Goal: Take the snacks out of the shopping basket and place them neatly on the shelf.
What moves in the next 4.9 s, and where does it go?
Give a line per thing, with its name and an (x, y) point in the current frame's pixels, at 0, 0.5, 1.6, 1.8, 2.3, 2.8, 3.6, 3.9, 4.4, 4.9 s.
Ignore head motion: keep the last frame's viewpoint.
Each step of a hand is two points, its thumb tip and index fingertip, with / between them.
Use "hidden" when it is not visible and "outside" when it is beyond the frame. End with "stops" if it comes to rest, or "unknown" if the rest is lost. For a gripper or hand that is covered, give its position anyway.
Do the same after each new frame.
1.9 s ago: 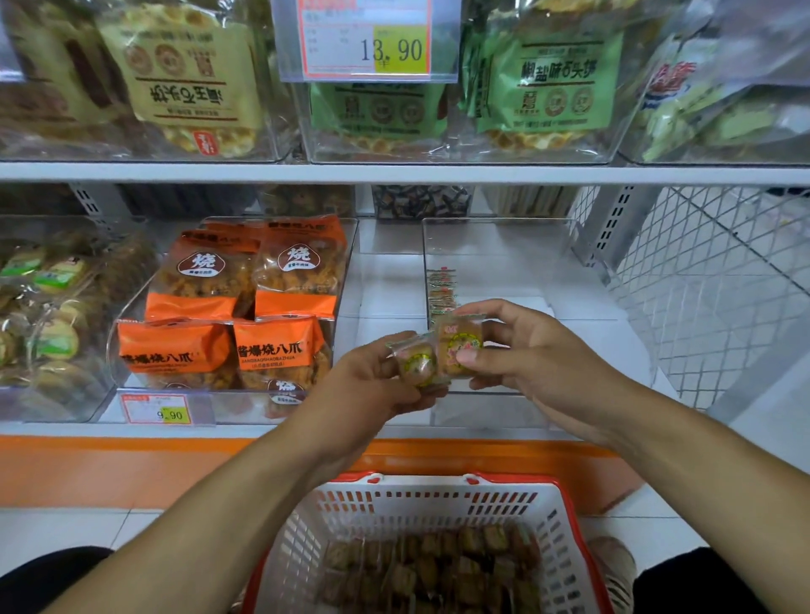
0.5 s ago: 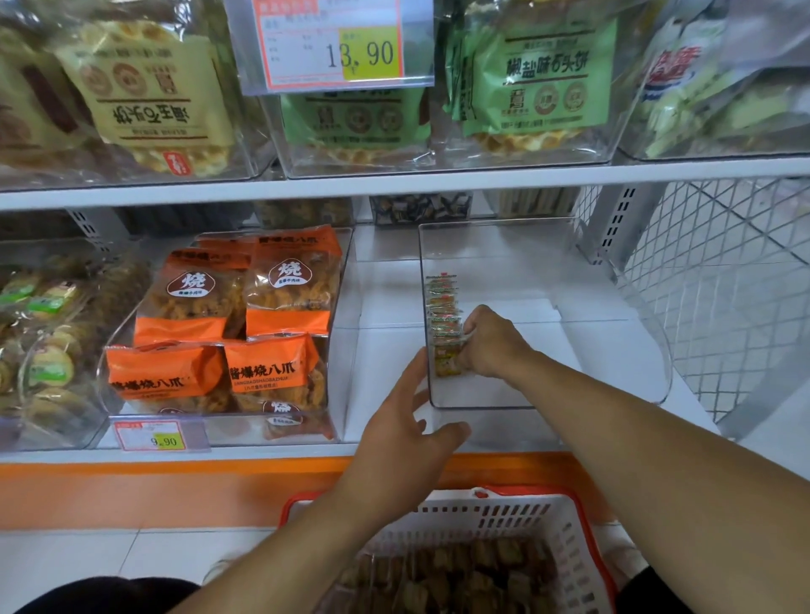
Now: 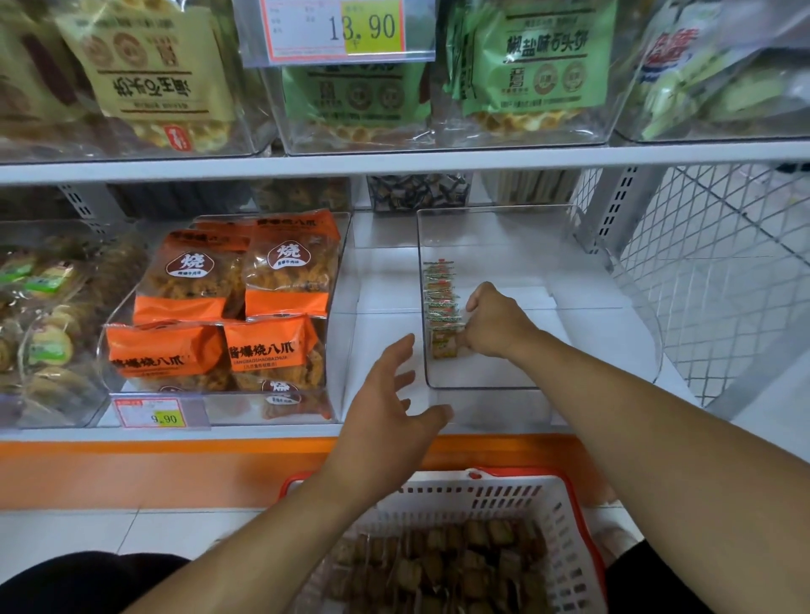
small wrapped snack cake: hidden hidden hidden hidden (461, 503) (458, 374) (461, 323) (448, 351) (453, 362) (472, 331)
small wrapped snack cake: hidden hidden hidden hidden (417, 535) (410, 373) (401, 345) (417, 376) (410, 363) (398, 330)
small wrapped snack cake: hidden hidden hidden hidden hidden hidden (381, 397) (375, 401) (369, 391) (360, 377)
left hand: (449, 403)/(417, 331) (399, 605)/(407, 576) outside outside (438, 498)/(439, 514) (405, 354)/(440, 353) (388, 345)/(414, 363) (415, 372)/(413, 372) (416, 380)/(416, 365) (392, 346)/(399, 339)
right hand: (454, 345)/(469, 312) (446, 525)/(442, 526) outside outside (438, 545)/(442, 514) (432, 382)/(430, 340) (459, 308)/(442, 310) (446, 371)/(426, 337) (453, 374)/(428, 355) (466, 333)/(441, 318)

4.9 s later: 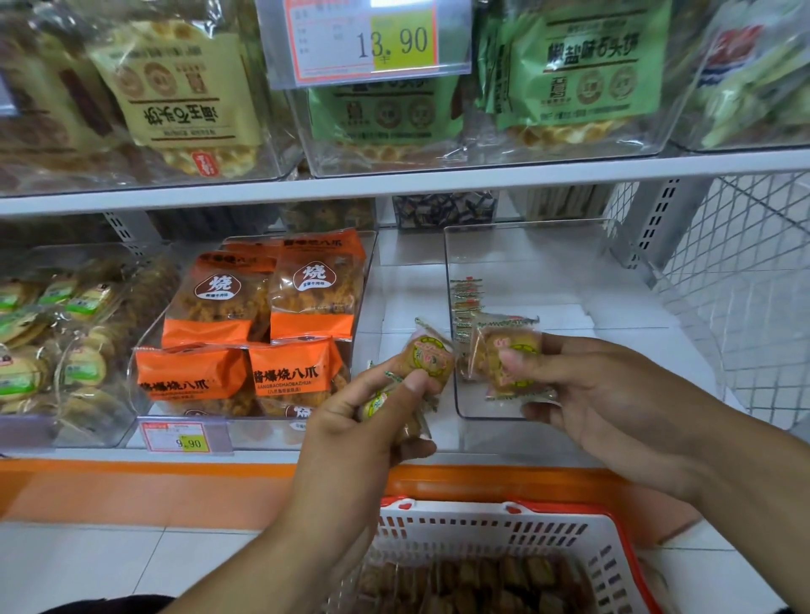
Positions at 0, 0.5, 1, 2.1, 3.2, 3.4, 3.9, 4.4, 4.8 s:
small wrapped snack cake: (510, 361) (516, 398) (517, 434) (475, 390) (479, 400) (480, 402) (480, 402) (480, 402) hidden
small wrapped snack cake: (428, 358) (447, 390) (477, 424) hidden hidden hidden hidden hidden hidden
small wrapped snack cake: (387, 410) (405, 428) (412, 427) (469, 443) (455, 378) (478, 362) (458, 383) (521, 362) (481, 407)
left hand: (423, 377)/(429, 368) (452, 399)/(446, 411) (464, 410)/(460, 399) (531, 457)/(464, 374) (451, 413)/(459, 355) (442, 381)/(444, 352) (411, 357)/(446, 367) (455, 406)/(439, 360) (483, 433)/(471, 373)
right hand: (503, 364)/(474, 345) (508, 416)/(480, 373) (525, 452)/(467, 404) (483, 395)/(476, 364) (459, 401)/(445, 336) (471, 380)/(467, 342) (472, 403)/(448, 370) (517, 394)/(516, 354) (495, 405)/(487, 404)

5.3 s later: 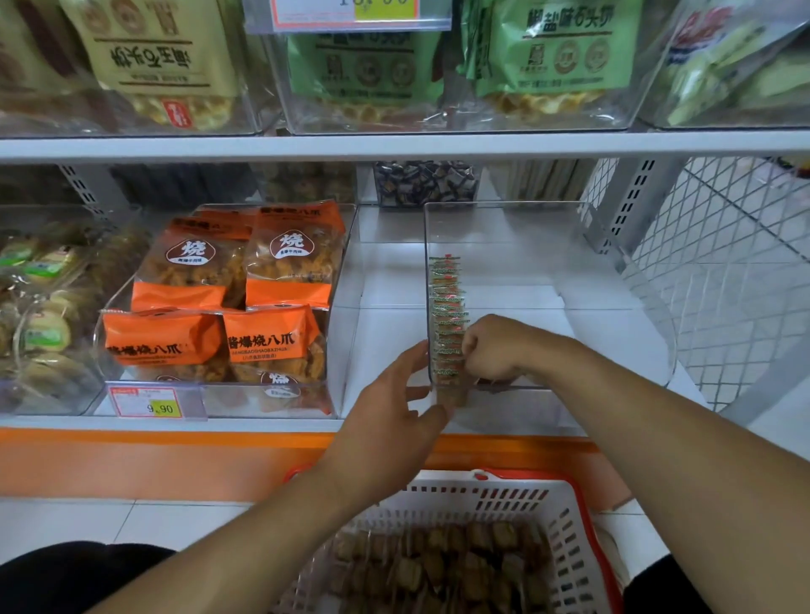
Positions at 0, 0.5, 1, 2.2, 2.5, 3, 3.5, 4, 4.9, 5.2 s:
small wrapped snack cake: hidden hidden hidden (455, 512) (436, 404) (467, 351) (446, 377) (501, 342) (471, 378) (475, 384)
small wrapped snack cake: hidden hidden hidden hidden hidden (421, 374) (411, 383) (494, 330) (469, 405) (471, 409)
small wrapped snack cake: hidden hidden hidden (406, 515) (386, 436) (381, 409) (379, 420) (395, 405) (407, 409) (409, 409)
left hand: (457, 395)/(453, 337) (405, 491)/(413, 496) outside/(417, 567) (416, 513)/(428, 505) (411, 371)/(440, 403) (414, 376)/(416, 361) (413, 393)/(408, 366) (426, 374)/(410, 363) (434, 376)/(417, 366) (428, 379)/(418, 363)
right hand: (467, 376)/(465, 375) (424, 444)/(416, 441) (465, 599)/(450, 550) (454, 523)/(449, 508) (419, 409)/(422, 376) (460, 367)/(450, 343) (443, 384)/(419, 375) (496, 367)/(492, 344) (496, 365)/(480, 377) (496, 371)/(480, 396)

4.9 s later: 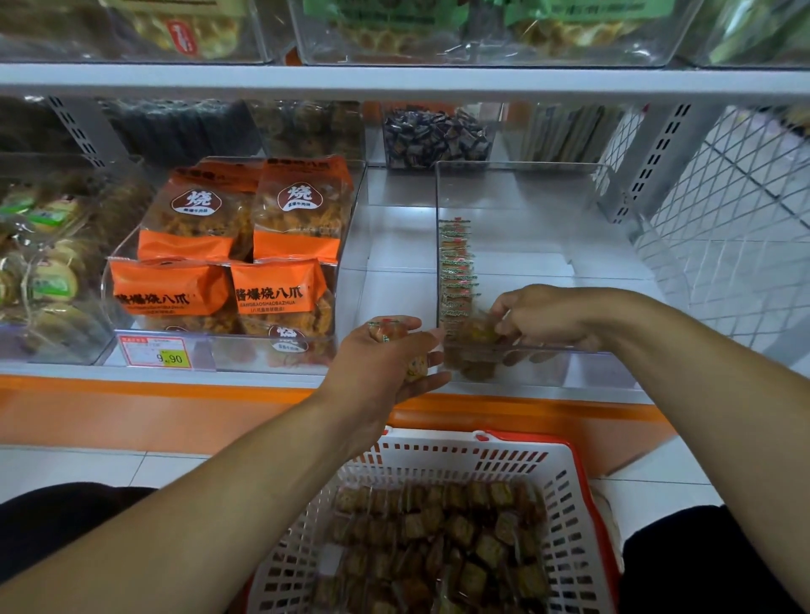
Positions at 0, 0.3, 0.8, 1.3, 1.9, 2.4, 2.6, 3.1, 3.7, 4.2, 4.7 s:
small wrapped snack cake: (478, 339) (482, 345) (466, 347) (471, 327) (475, 285) (424, 308) (390, 306) (400, 310) (409, 314) stops
small wrapped snack cake: (476, 363) (478, 367) (461, 367) (461, 367) (461, 367) (461, 367) (461, 363) (471, 323) (483, 313) (461, 356) (466, 357)
small wrapped snack cake: (414, 365) (416, 365) (417, 364) (417, 367) (399, 356) (407, 357) (381, 352) (388, 355) (397, 361) stops
left hand: (442, 333)/(425, 324) (437, 336)/(426, 321) (437, 335)/(428, 322) (437, 336)/(429, 328) (399, 306)/(414, 326) (432, 318)/(435, 316) (399, 311)/(400, 310) (407, 315)/(408, 318) (415, 319)/(417, 322) (422, 323)/(422, 325) (421, 323)/(419, 324)
right hand: (504, 327)/(487, 338) (503, 333)/(486, 357) (465, 333)/(468, 332) (474, 318)/(475, 339) (476, 261)/(484, 287) (456, 269)/(445, 301) (445, 348)/(463, 357) (482, 333)/(471, 311) (480, 319)/(478, 296) (468, 342)/(458, 336) (482, 348)/(465, 343)

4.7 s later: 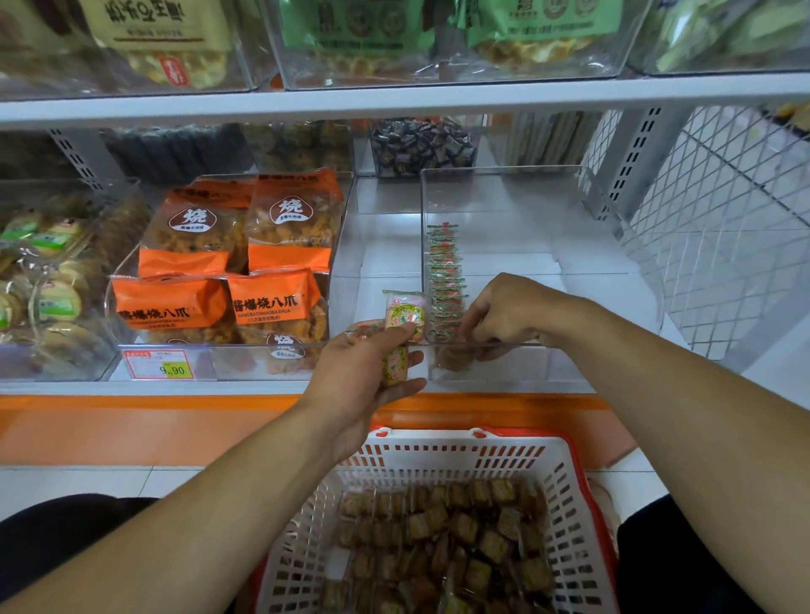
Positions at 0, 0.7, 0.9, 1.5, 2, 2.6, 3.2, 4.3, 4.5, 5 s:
small wrapped snack cake: (405, 317) (407, 312) (428, 311) (459, 320) (459, 311) (439, 342) (450, 290) (473, 252) stops
small wrapped snack cake: (395, 363) (394, 359) (409, 361) (401, 326) (387, 349) (391, 333) (428, 285) (475, 233) stops
left hand: (411, 325)/(410, 326) (416, 323)/(415, 323) (429, 314)/(444, 318) (429, 328)/(444, 306) (384, 302)/(419, 308) (366, 298)/(392, 294) (414, 268)/(418, 251) (460, 325)/(470, 244) (462, 325)/(469, 249) (455, 325)/(469, 241)
right hand: (473, 347)/(456, 342) (452, 275)/(460, 287) (426, 309)/(418, 286) (463, 324)/(446, 299) (457, 322)/(448, 291) (439, 350)/(419, 316) (454, 295)/(422, 278) (476, 246)/(493, 229) (469, 249)/(492, 227) (488, 243)/(497, 218)

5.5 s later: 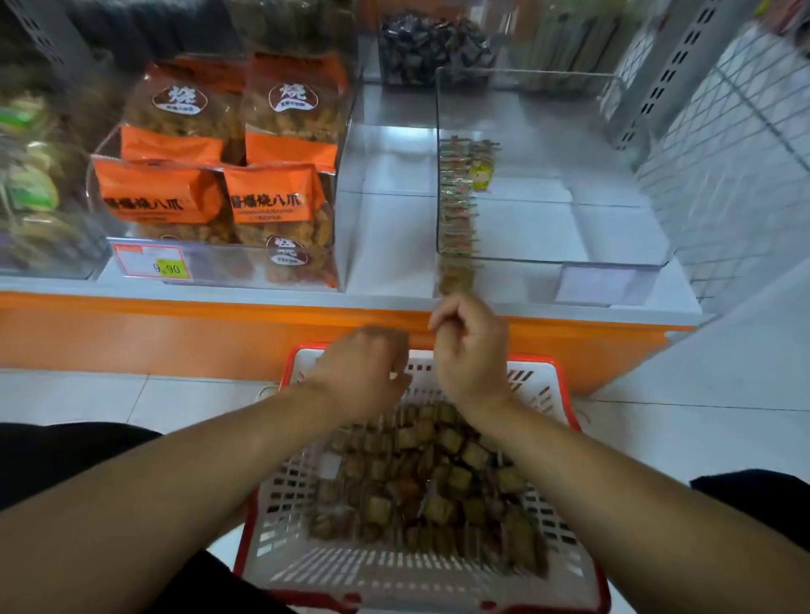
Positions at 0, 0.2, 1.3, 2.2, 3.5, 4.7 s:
left hand: (404, 373)/(400, 367) (380, 439)/(381, 427) (446, 472)/(427, 412) (426, 442)/(426, 437) (438, 281)/(441, 246) (422, 252)/(426, 242)
right hand: (447, 323)/(432, 326) (457, 426)/(450, 412) (449, 444)/(438, 410) (434, 438)/(439, 431) (473, 239)/(446, 219) (469, 262)/(446, 231)

